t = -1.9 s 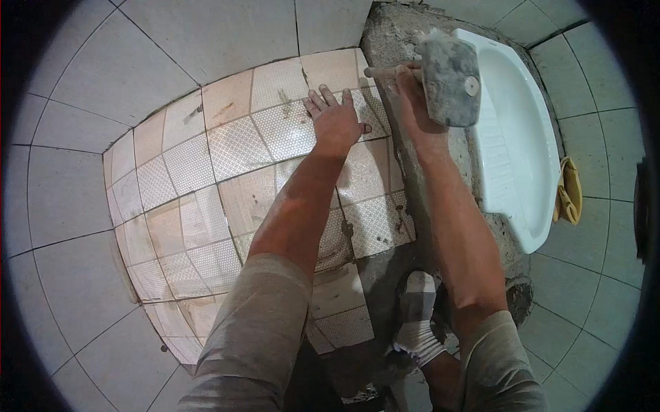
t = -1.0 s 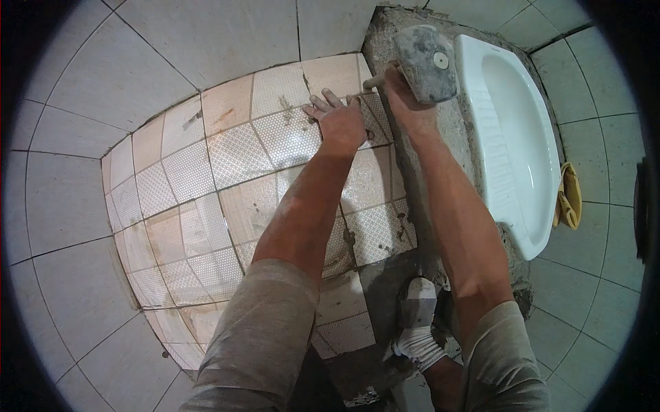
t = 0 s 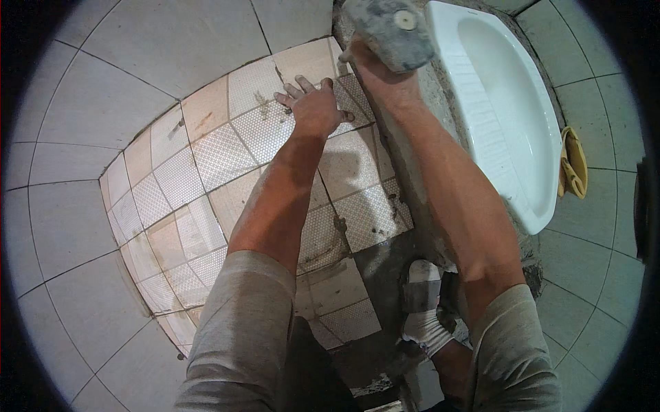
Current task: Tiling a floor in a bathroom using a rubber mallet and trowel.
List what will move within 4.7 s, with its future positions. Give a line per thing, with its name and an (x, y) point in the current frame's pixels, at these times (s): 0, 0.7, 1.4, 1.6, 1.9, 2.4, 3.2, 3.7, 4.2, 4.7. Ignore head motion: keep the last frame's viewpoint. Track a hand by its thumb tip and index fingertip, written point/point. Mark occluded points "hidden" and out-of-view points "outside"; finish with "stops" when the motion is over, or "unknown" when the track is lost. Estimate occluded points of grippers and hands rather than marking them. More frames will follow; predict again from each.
rubber mallet with wooden handle: (388, 31) (391, 23) (394, 42) (397, 47) (401, 52) (402, 54) (410, 63) (421, 92) (402, 110) (407, 135)
left hand: (350, 116)/(320, 81) (347, 115)/(323, 81) (348, 116)/(323, 83) (349, 117)/(323, 85) (350, 117)/(322, 85) (348, 116)/(321, 83) (323, 120)/(321, 86) stops
right hand: (354, 45)/(352, 45) (343, 48)/(346, 46) (358, 52)/(361, 54) (359, 54)/(363, 53) (360, 64)/(364, 62) (350, 61)/(356, 58) (358, 79)/(362, 67) (364, 96)/(367, 87) (365, 111)/(368, 98) (370, 126)/(377, 112)

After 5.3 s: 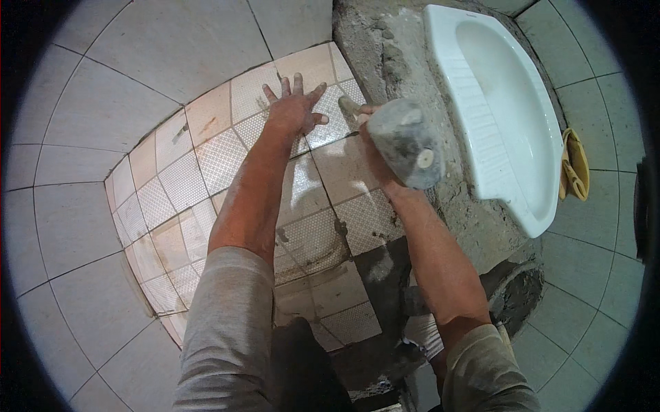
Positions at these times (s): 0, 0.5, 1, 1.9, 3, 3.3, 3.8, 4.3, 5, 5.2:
rubber mallet with wooden handle: (402, 142) (391, 82) (380, 75) (372, 77) (376, 107) (406, 42) (369, 38) (385, 35) (375, 33) (385, 23)
left hand: (325, 121)/(323, 84) (325, 103)/(323, 81) (324, 100)/(320, 77) (320, 91)/(309, 72) unknown
right hand: (359, 121)/(365, 113) (345, 82)/(353, 75) (346, 75)/(348, 63) (339, 76)/(335, 55) (338, 83)/(341, 80) (339, 46)/(354, 36) (337, 55)/(338, 35) (334, 53)/(334, 34) (339, 48)/(339, 28) (330, 46)/(338, 27)

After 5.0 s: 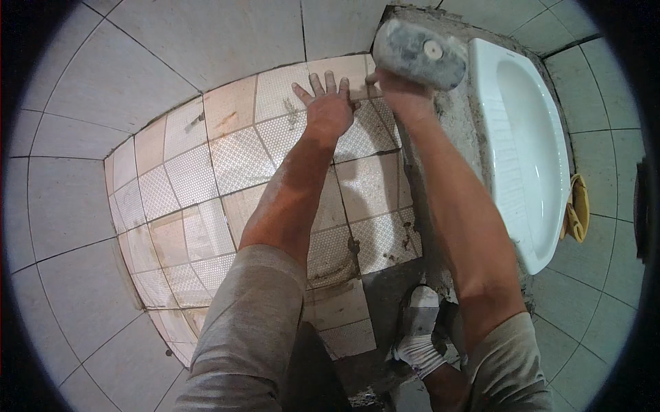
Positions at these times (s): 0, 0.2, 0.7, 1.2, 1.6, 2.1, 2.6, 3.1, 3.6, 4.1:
rubber mallet with wooden handle: (418, 56) (431, 49) (407, 57) (433, 53) (528, 105) (526, 349) (501, 274) (473, 224) (284, 302) (323, 315)
right hand: (379, 64)/(382, 42) (372, 60)/(382, 42) (376, 62)/(376, 45) (371, 66)/(378, 46) (440, 69)/(436, 62) (483, 342)/(486, 326) (475, 317)/(480, 300) (443, 165)/(448, 143) (265, 265)/(246, 231) (312, 355)/(341, 281)

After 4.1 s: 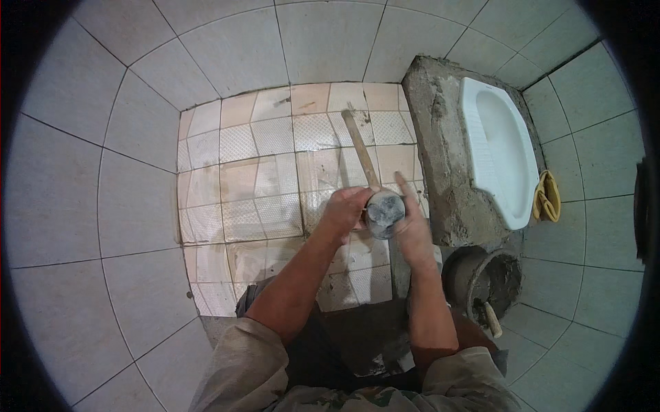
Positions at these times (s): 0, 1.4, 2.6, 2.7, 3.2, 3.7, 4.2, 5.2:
rubber mallet with wooden handle: (379, 200) (402, 127) (320, 136) (321, 139) (352, 180) (356, 131) (386, 121) (399, 168)
left hand: (369, 186)/(377, 195) (365, 231)/(356, 223) (361, 239)/(355, 227) (359, 238)/(353, 226) (362, 234)/(355, 223) stops
right hand: (378, 212)/(392, 176) (390, 134)/(412, 129) (313, 152)/(331, 136) (311, 156)/(328, 139) (340, 192)/(361, 174) (344, 144)/(367, 132) (372, 129)/(396, 121) (385, 177)/(408, 168)

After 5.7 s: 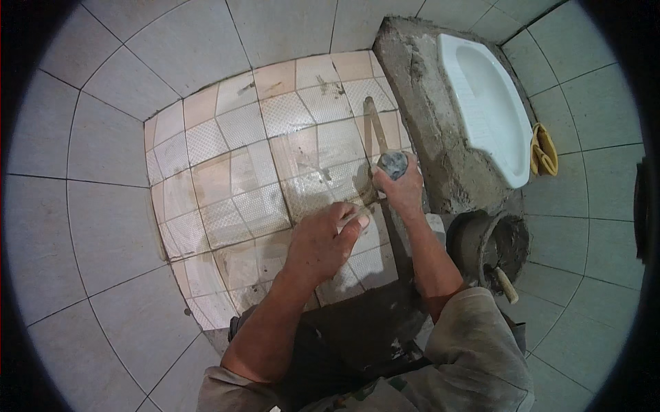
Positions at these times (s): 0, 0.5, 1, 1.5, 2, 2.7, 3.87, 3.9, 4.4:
rubber mallet with wooden handle: (390, 159) (389, 160) (411, 148) (398, 91) (399, 87) (416, 80) (419, 84) (419, 83) (428, 94)
left hand: (361, 220)/(349, 210) (366, 217)/(354, 208) (369, 219)/(356, 210) (369, 220)/(356, 210) (363, 169)/(348, 157) (364, 135)/(355, 116) stops
right hand: (374, 170)/(398, 154) (374, 170)/(395, 156) (399, 145)/(424, 130) (385, 77)/(416, 74) (388, 75)/(416, 67) (408, 69)/(426, 64) (412, 69)/(431, 68) (410, 70)/(430, 68) (419, 82)/(435, 78)

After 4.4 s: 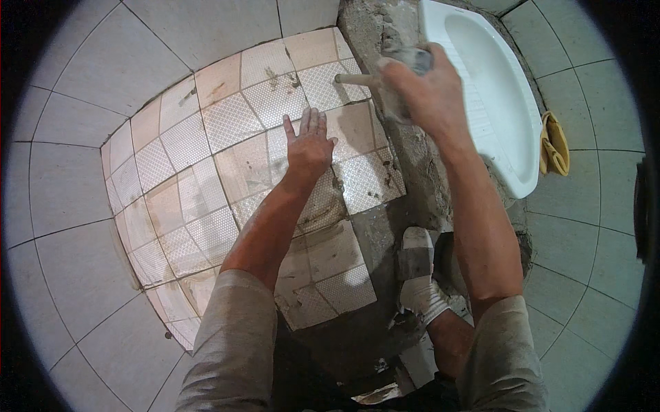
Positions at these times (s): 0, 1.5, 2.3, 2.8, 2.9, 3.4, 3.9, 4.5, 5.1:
rubber mallet with wooden handle: (401, 81) (424, 134) (431, 152) (427, 156) (430, 158) (441, 168) (432, 181) (444, 183) (441, 168)
right hand: (385, 66)/(414, 58) (407, 126)/(430, 113) (411, 145)/(436, 129) (409, 148)/(438, 132) (413, 148)/(441, 132) (424, 160)/(446, 141) (421, 177)/(445, 153) (420, 179)/(441, 158) (424, 159)/(444, 144)

